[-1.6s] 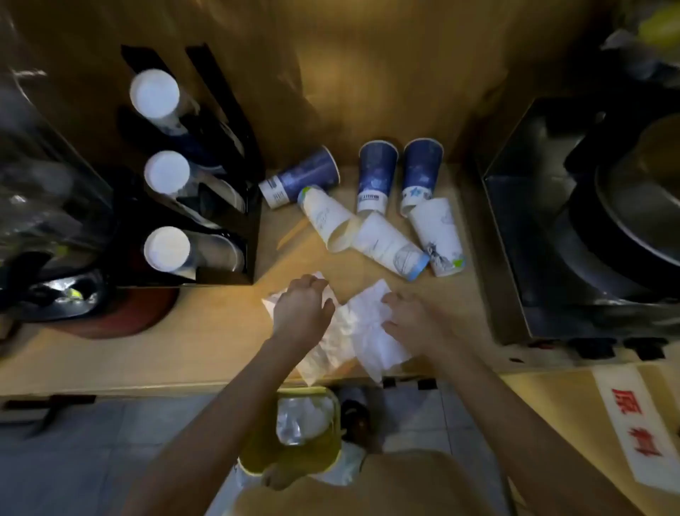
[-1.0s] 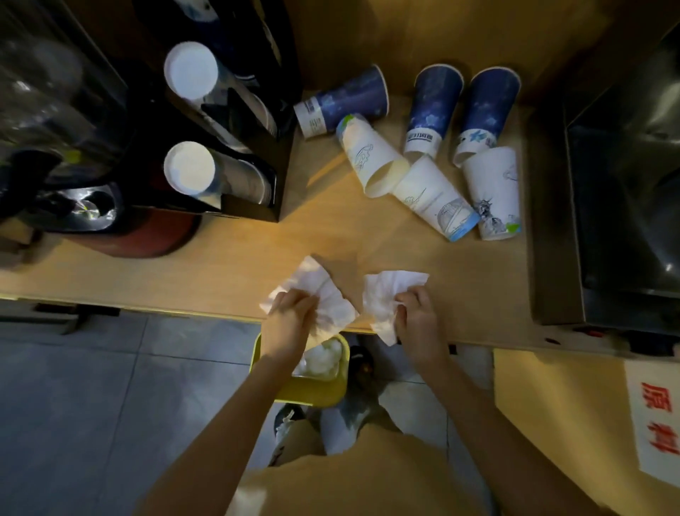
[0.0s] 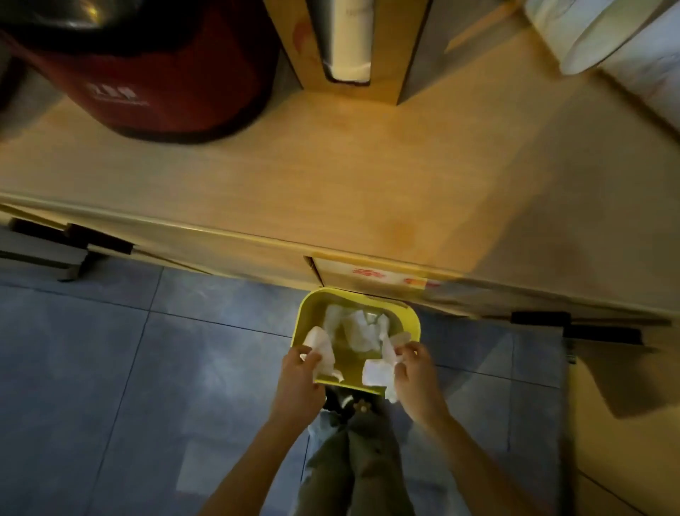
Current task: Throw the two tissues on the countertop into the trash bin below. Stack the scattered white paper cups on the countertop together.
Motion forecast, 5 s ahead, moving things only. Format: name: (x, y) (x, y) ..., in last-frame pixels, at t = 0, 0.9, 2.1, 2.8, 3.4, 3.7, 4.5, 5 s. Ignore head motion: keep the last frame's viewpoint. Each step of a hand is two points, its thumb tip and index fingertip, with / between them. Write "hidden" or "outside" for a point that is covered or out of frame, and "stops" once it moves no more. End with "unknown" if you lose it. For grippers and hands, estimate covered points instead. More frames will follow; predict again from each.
crumpled white tissue: (322, 353) (340, 329) (340, 329) hidden hidden hidden hidden hidden
crumpled white tissue: (385, 368) (363, 339) (542, 316) hidden hidden hidden hidden hidden
white paper cup with green and blue base: (590, 27) (590, 27) (590, 27) (558, 17) (660, 7) (628, 40) (637, 33) (630, 33)
white paper cup with blue base: (650, 69) (650, 69) (650, 69) (628, 102) outside outside (618, 37) (609, 35)
left hand: (316, 376)/(318, 353) (335, 344)/(331, 347) (628, 32)/outside (580, 24)/outside outside outside outside outside
right hand: (402, 362)/(394, 354) (370, 340)/(362, 343) outside (655, 94)/outside outside outside outside unknown

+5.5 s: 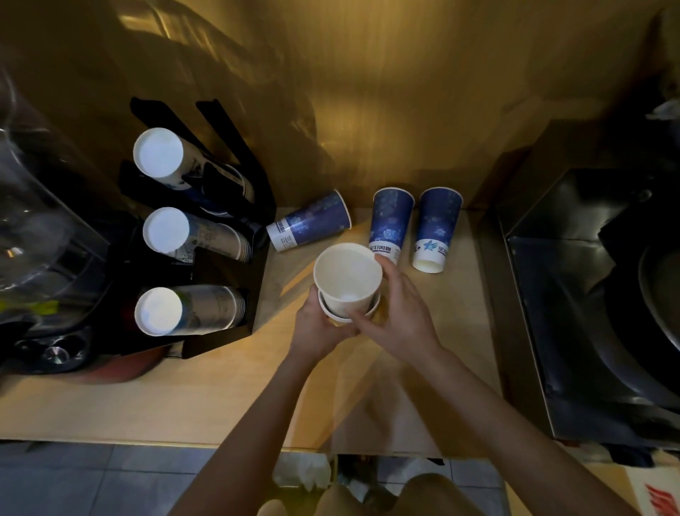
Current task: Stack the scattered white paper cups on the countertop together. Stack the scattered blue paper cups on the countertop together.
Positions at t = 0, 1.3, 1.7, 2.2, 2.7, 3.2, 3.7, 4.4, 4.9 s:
white paper cup with green and blue base: (347, 312) (289, 294) (299, 291) (289, 290) stops
white paper cup with blue base: (347, 305) (286, 286) (299, 280) hidden hidden hidden hidden hidden hidden
white paper cup with Statue of Liberty print: (347, 280) (287, 281) (298, 278) (286, 280) stops
blue paper cup: (310, 221) (310, 221) (310, 221) (323, 215) (322, 219) (358, 204) (374, 268) (373, 279) (373, 283)
blue paper cup: (390, 222) (390, 222) (390, 222) (391, 197) (383, 199) (411, 163) (452, 148) (391, 254) (387, 254)
left hand: (366, 328)/(332, 283) (308, 317)/(259, 280) (299, 246)/(290, 239) (315, 205)/(313, 189) (330, 228)/(315, 191) (370, 220)/(337, 178) (389, 297)/(358, 252) (387, 300)/(356, 256) (383, 304)/(354, 261)
right hand: (347, 311)/(375, 252) (293, 309)/(309, 251) (347, 245)/(341, 239) (392, 198)/(407, 198) (368, 225)/(399, 216) (401, 200)/(430, 179) (428, 196)/(465, 161) (378, 281)/(406, 237) (421, 249)/(449, 253)

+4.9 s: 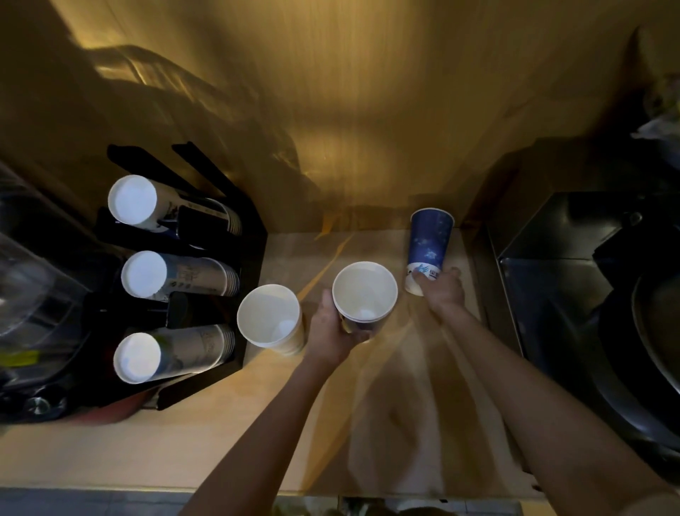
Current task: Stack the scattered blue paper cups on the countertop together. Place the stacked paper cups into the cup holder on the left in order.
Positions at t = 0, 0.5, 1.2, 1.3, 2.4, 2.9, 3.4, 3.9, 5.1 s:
white paper cup with green and blue base: (274, 323) (274, 323) (274, 323) (274, 323) (274, 323) (274, 323) (274, 323) (274, 323) (300, 340)
white paper cup with Statue of Liberty print: (270, 316) (270, 316) (270, 316) (270, 316) (270, 316) (270, 316) (270, 316) (270, 316) (289, 327)
blue paper cup: (363, 311) (365, 308) (363, 316) (363, 320) (221, 168) outside (77, 153) (136, 190) (143, 201)
blue paper cup: (364, 293) (365, 291) (364, 307) (364, 311) (202, 244) hidden hidden hidden hidden
blue paper cup: (427, 249) (437, 214) (366, 287) (365, 287) (263, 250) hidden hidden hidden hidden
left hand: (372, 335)/(341, 291) (373, 334)/(343, 290) (377, 332)/(342, 289) (376, 332)/(342, 288) (213, 204)/(215, 151) outside (15, 164)/outside (145, 204)/(118, 173) (270, 361)/(272, 330)
right hand: (412, 273)/(442, 275) (425, 257)/(420, 251) (364, 321)/(393, 246) (359, 319)/(384, 252) (232, 179)/(225, 221) (59, 217)/(68, 114) (108, 213)/(120, 138) (141, 206)/(132, 163) (308, 314)/(312, 311)

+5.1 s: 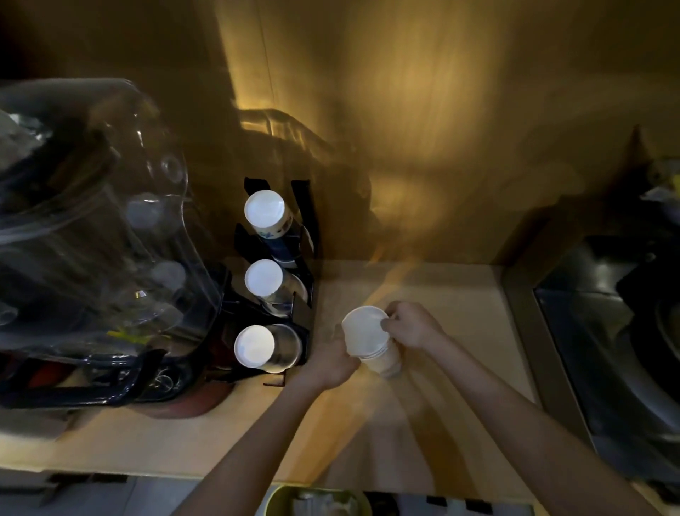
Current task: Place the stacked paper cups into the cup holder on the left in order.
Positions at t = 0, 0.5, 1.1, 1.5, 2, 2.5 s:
white paper cup with green and blue base: (374, 346) (354, 277) (304, 286) (226, 341) (247, 339) (266, 344)
white paper cup with Statue of Liberty print: (368, 333) (359, 304) hidden hidden hidden hidden
left hand: (360, 357)/(355, 334) (338, 273)/(366, 290) (301, 354)/(272, 281) (223, 390)/(203, 302) (248, 363)/(222, 309) (266, 364)/(248, 323)
right hand: (386, 322)/(385, 322) (381, 293)/(381, 278) (288, 346)/(288, 294) (218, 390)/(244, 315) (258, 366)/(265, 316) (274, 350)/(272, 332)

